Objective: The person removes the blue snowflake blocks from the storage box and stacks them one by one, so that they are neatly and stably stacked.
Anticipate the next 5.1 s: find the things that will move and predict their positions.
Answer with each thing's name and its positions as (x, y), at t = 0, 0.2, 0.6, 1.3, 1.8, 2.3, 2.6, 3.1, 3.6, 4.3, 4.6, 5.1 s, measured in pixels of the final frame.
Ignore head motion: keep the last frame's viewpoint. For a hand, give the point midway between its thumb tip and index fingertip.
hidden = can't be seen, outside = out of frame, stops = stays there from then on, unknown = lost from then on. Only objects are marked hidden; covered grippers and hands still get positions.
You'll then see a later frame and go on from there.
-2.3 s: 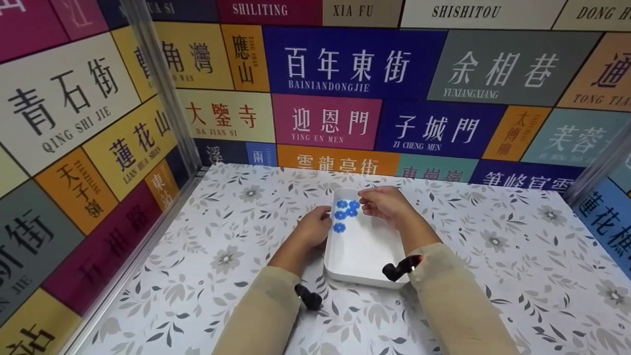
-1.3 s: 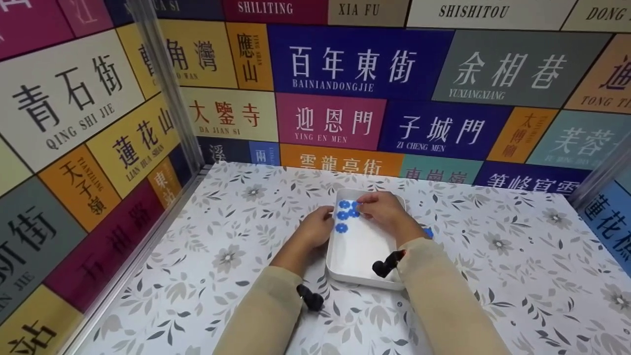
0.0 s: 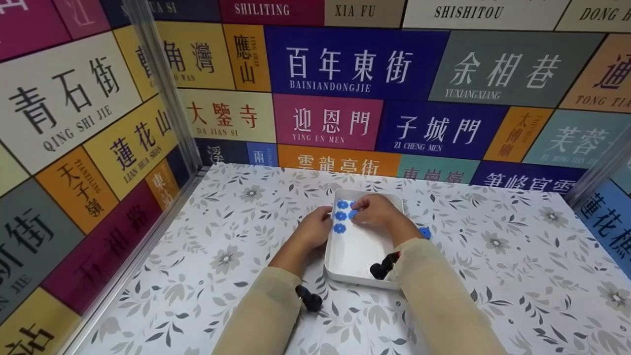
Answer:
blue snowflake block: (353, 214) (354, 212) (355, 203) (386, 196) (421, 219) (424, 230) stops
right hand: (359, 211) (360, 207) (363, 194) (394, 186) (430, 210) (434, 221) (433, 222) (433, 223) (434, 216) (387, 193) (368, 187) (367, 186)

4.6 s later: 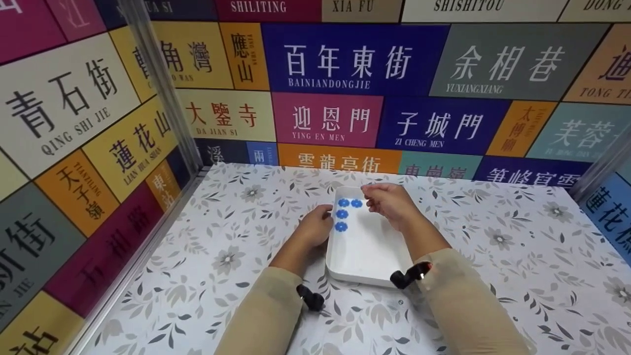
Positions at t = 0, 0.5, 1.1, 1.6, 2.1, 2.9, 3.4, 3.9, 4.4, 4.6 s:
blue snowflake block: (356, 203) (356, 203) (356, 203) (356, 203) (357, 206) (372, 191) (412, 204) (427, 223) stops
right hand: (369, 185) (368, 184) (366, 195) (363, 198) (362, 202) (380, 183) (423, 195) (435, 214) stops

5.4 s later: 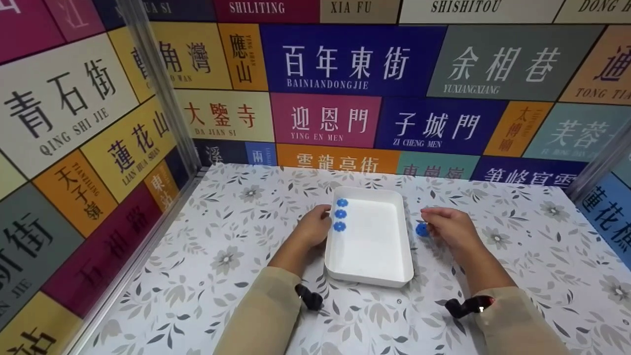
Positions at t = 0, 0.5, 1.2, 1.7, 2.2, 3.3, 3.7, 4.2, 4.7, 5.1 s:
blue snowflake block: (339, 226) (339, 226) (339, 226) (339, 226) (339, 226) (339, 223) (339, 219) (384, 201) (422, 211) (425, 224)
right hand: (425, 208) (393, 196) (353, 186) (348, 198) (347, 217) (347, 215) (347, 208) (392, 193) (431, 204) (433, 216)

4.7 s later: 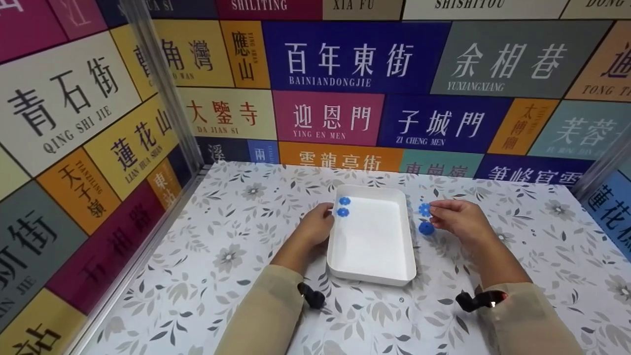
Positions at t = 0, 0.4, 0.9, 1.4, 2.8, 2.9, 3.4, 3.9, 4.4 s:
blue snowflake block: (425, 210) (427, 222) (426, 225) (426, 226) hidden hidden (426, 227) stops
right hand: (434, 202) (436, 215) (436, 217) (438, 215) (371, 183) (367, 181) (357, 174) (354, 191) (349, 205)

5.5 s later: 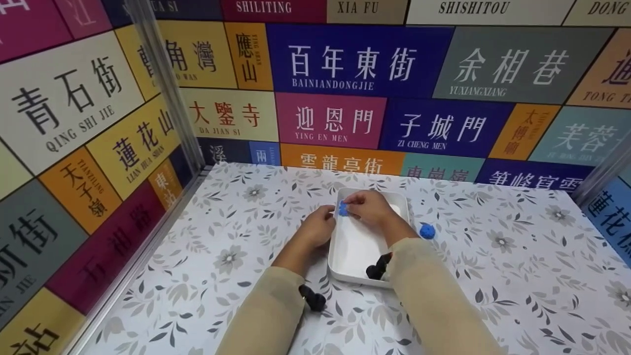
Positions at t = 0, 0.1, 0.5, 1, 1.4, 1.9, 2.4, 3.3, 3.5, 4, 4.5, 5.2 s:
blue snowflake block: (343, 210) (343, 209) (345, 200) (368, 190) (412, 202) (430, 219) (429, 228) stops
right hand: (352, 201) (352, 200) (354, 191) (379, 185) (423, 195) (442, 212) (439, 219) (439, 220) (440, 216) (411, 211) (378, 184) (364, 183)

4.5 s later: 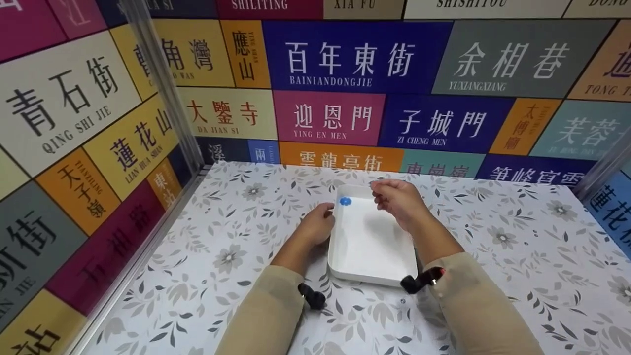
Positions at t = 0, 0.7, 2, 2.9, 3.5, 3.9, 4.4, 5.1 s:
blue snowflake block: (345, 201) (345, 201) (347, 205) (350, 202) (364, 182) (387, 188) (419, 205) (430, 224)
right hand: (377, 181) (363, 180) (352, 199) (359, 193) (373, 175) (398, 182) (431, 197) (440, 215)

